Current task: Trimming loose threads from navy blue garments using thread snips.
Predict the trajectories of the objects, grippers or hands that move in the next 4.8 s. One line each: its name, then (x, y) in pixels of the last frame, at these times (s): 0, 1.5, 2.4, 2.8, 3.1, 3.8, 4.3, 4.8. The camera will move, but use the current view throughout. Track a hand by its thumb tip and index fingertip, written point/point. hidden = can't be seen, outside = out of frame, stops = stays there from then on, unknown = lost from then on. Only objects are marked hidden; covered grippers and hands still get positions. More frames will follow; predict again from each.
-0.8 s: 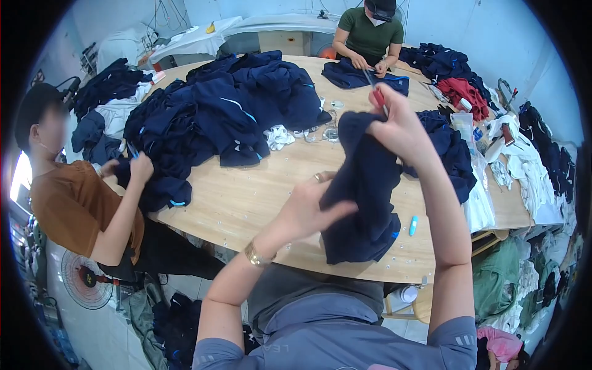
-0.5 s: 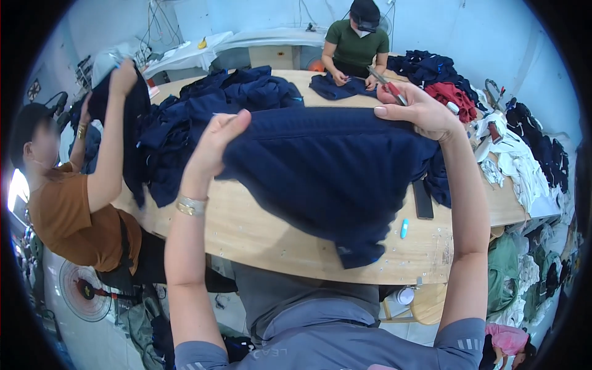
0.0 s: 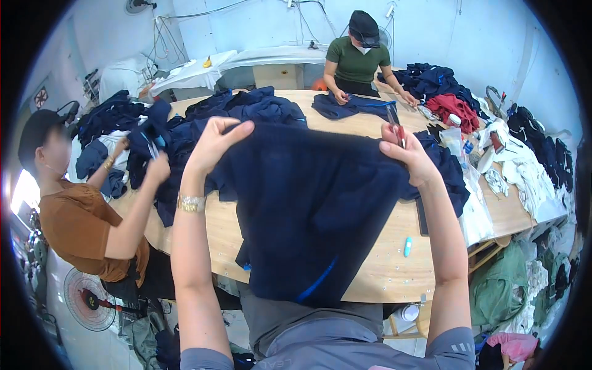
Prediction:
navy shorts with blue stripes: (310, 208) (305, 257) (305, 252) (300, 240) (307, 249) (302, 247) (305, 244) (303, 239)
red thread snips: (397, 129) (328, 243) (373, 240) (351, 247) (346, 257) (375, 242) (339, 257) (336, 261)
left hand: (252, 127)/(237, 144) (308, 219)/(305, 238) (289, 225)/(282, 233) (324, 245)/(318, 248) (318, 238)/(318, 248) (332, 255)/(320, 261) (321, 241)/(318, 251) (321, 241)/(318, 250)
right hand: (378, 146)/(393, 143) (319, 248)/(334, 246) (362, 238)/(365, 246) (337, 252)/(346, 253) (334, 252)/(341, 254) (368, 241)/(359, 245) (333, 261)/(342, 264) (328, 264)/(341, 265)

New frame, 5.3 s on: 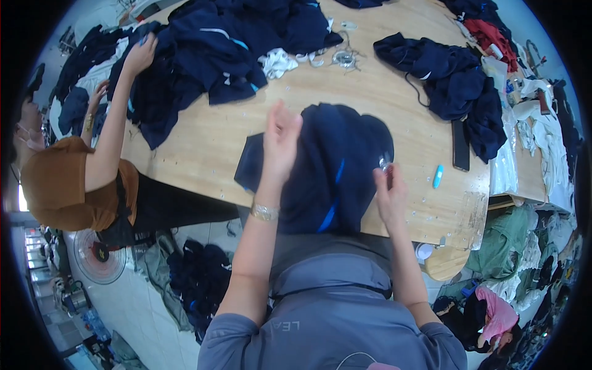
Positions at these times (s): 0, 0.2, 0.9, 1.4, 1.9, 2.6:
navy shorts with blue stripes: (322, 168) (320, 169) (320, 169) (327, 149) (317, 150) (314, 149)
red thread snips: (385, 166) (383, 177) (427, 149) (391, 181) (410, 147) (380, 120)
left hand: (295, 117)/(286, 108) (280, 149)/(276, 145) (271, 123)/(258, 108) (322, 192)/(321, 184) (257, 122)/(250, 113) (258, 140)/(247, 134)
right hand: (372, 172)/(382, 178) (366, 182)/(382, 185) (410, 143)/(416, 147) (386, 188)/(391, 182) (384, 148)/(396, 146) (353, 127)/(371, 126)

